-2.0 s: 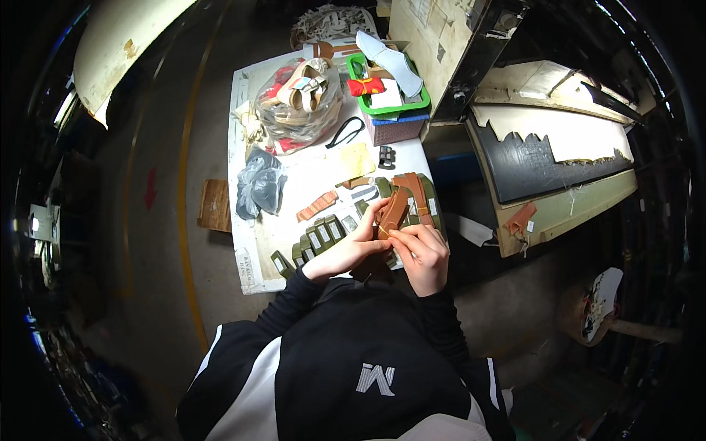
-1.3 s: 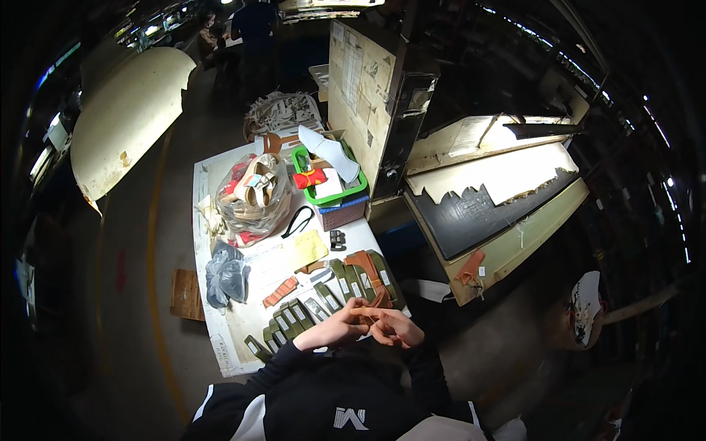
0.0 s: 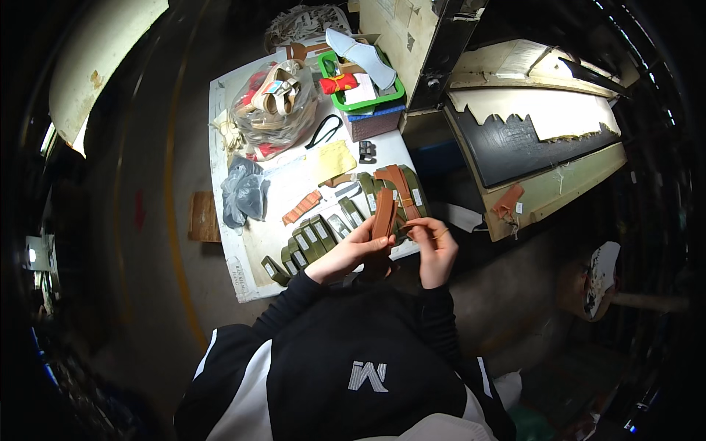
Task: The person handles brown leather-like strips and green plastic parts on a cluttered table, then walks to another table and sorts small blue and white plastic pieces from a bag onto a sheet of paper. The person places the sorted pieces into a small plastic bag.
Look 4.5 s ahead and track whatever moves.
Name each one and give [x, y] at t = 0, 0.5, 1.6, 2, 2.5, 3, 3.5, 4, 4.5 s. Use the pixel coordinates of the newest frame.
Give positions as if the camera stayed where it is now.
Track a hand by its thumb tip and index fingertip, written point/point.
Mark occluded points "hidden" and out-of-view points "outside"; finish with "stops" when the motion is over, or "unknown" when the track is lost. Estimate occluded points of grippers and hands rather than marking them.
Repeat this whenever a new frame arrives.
bundle of brown leather straps: [382, 226] [333, 225] [378, 223] [378, 220] [324, 212] [340, 215] [371, 215] [367, 215] [359, 216]
single brown leather strap: hidden hidden [399, 218] [399, 225] [386, 217] [383, 203] [380, 191] stops
thin rubber band: [406, 230] [386, 214] hidden hidden hidden hidden hidden hidden hidden
left hand: [385, 240]/[393, 217] [330, 221]/[340, 218] [380, 238]/[384, 222] [378, 232]/[381, 216] [322, 214]/[326, 202] [338, 222]/[342, 210] [362, 221]/[368, 211] [372, 224]/[370, 213] [358, 214]/[357, 204]
right hand: [417, 227]/[416, 222] [384, 213]/[385, 210] [392, 227]/[393, 231] [402, 223]/[401, 221] [390, 213]/[389, 205] [383, 195]/[388, 183] [391, 210]/[389, 211] [385, 215]/[384, 211] [397, 216]/[395, 215]

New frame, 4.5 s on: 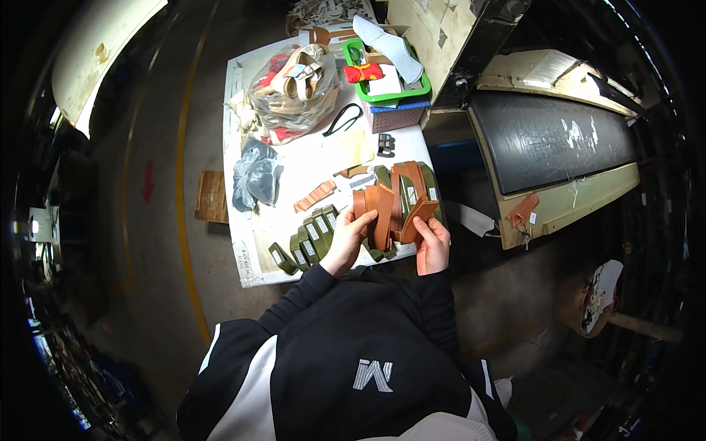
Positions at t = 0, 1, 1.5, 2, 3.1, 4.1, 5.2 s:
bundle of brown leather straps: [376, 212] [381, 218] [380, 219] [375, 209] [359, 203] [358, 200] [369, 216]
single brown leather strap: [397, 193] [397, 193] [397, 193] [397, 193] [397, 193] [397, 194] [376, 216]
folded brown leather piece: [417, 219] [406, 217] [403, 218] [412, 223] [534, 219] stops
left hand: [375, 210]/[375, 200] [388, 222]/[389, 210] [387, 219]/[387, 215] [382, 215]/[381, 211] [352, 187]/[369, 190] [359, 200]/[375, 195] [366, 209]/[374, 206]
right hand: [415, 217]/[413, 215] [402, 222]/[404, 220] [401, 223]/[405, 222] [415, 224]/[420, 216] [538, 217]/[539, 217] [392, 204]/[402, 197] [380, 215]/[382, 207]

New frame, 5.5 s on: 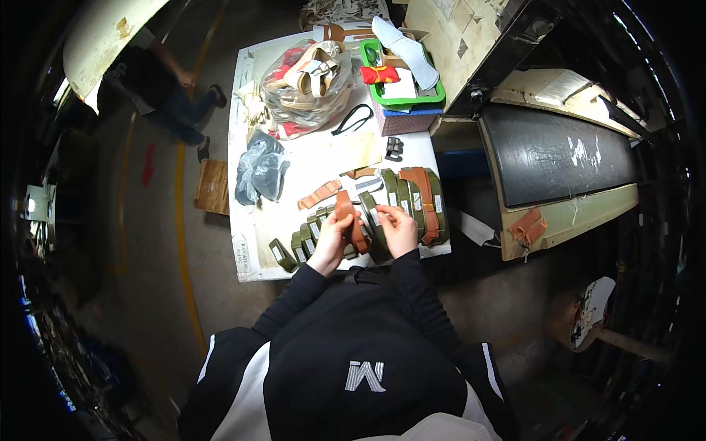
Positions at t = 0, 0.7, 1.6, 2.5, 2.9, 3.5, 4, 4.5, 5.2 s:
bundle of brown leather straps: [350, 220] [354, 216] [333, 214] [386, 223] [390, 222] [381, 220] [381, 221] [383, 218] [382, 215]
thin rubber band: hidden hidden [400, 203] [452, 251] hidden hidden hidden hidden hidden
left hand: [350, 214]/[354, 208] [354, 212]/[364, 216] [333, 211]/[346, 206] [383, 225]/[396, 224] [388, 227]/[396, 227] [377, 217]/[387, 211] [380, 224]/[390, 221] [390, 227]/[397, 218] [376, 226]/[388, 221]
right hand: [382, 214]/[381, 208] [363, 218]/[364, 213] [372, 206]/[374, 203] [408, 241]/[411, 235] [401, 231]/[408, 226] [424, 230]/[422, 223] [396, 227]/[401, 218] [390, 228]/[394, 211] [387, 228]/[392, 220]

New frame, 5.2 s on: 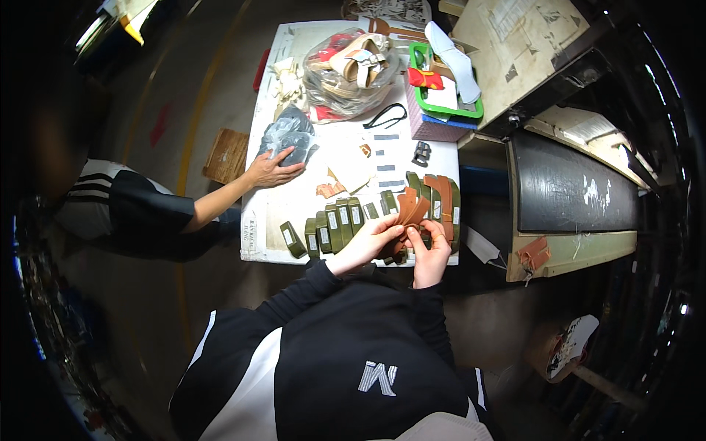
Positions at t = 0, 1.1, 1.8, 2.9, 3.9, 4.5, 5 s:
bundle of brown leather straps: [408, 217] [385, 223] [398, 232] [419, 225] [420, 205] [422, 206] [414, 254]
thin rubber band: hidden hidden [442, 240] hidden [424, 229] [423, 231] hidden
left hand: [403, 227]/[414, 224] [387, 223]/[398, 217] [397, 213]/[411, 221] [407, 228]/[412, 231] [415, 202]/[420, 205] [414, 203]/[419, 206] [403, 254]/[405, 255]
right hand: [411, 230]/[416, 224] [452, 230]/[451, 214] [420, 226]/[421, 222] [426, 229]/[423, 220] [436, 233]/[450, 216] [425, 250]/[464, 228] [414, 230]/[404, 218]

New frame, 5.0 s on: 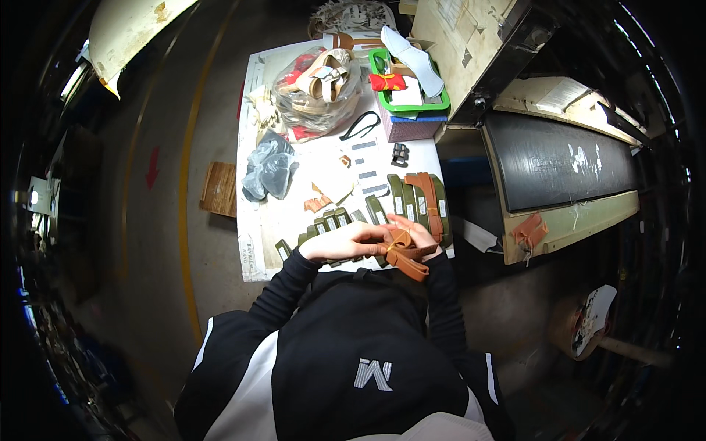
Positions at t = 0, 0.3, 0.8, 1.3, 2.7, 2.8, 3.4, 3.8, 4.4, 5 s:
bundle of brown leather straps: [399, 250] [374, 213] [370, 211] [396, 251] [418, 185] stops
yellow paper slip: [334, 181] [334, 181] [334, 181] [334, 181] [344, 174] [346, 172] [424, 214] stops
row of small tan leather tabs: [317, 203] [317, 203] [317, 203] [317, 203] [317, 203] [317, 203] [317, 203] [333, 196] [440, 242] [357, 302]
left hand: [385, 250]/[388, 252] [364, 207]/[373, 203] [359, 210]/[366, 209] [386, 239]/[396, 241] [334, 159]/[329, 156] [335, 153]/[330, 152] [409, 202]/[401, 188] [327, 201]/[320, 194] [426, 232]/[433, 228] [338, 288]/[351, 278]
right hand: [396, 227]/[387, 218] [384, 235]/[374, 232] [410, 223]/[403, 218] [411, 235]/[406, 237] [433, 263]/[437, 257] [431, 259]/[435, 253] [454, 285]/[456, 278] [466, 307]/[468, 301] [434, 250]/[441, 237] [426, 217]/[427, 212]

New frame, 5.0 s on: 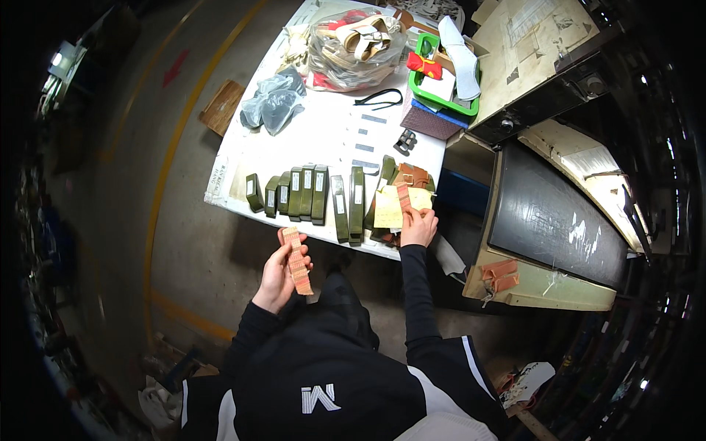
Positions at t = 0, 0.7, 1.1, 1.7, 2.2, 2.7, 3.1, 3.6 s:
row of small tan leather tabs: [297, 261] [103, 355] [80, 373] [151, 304] [173, 263] [83, 291] [71, 292] hidden
left hand: [287, 242]/[304, 237] [143, 313]/[154, 301] [119, 341]/[120, 327] [171, 284]/[180, 286] [190, 253]/[197, 253] [131, 266]/[135, 264] [85, 270]/[94, 264] [90, 331]/[91, 326]
right hand: [407, 214]/[410, 209] [151, 328]/[133, 295] [114, 324]/[113, 318] [419, 213]/[420, 211] [416, 187]/[415, 185] [130, 263]/[128, 260] [91, 263]/[89, 262] [75, 320]/[76, 324]

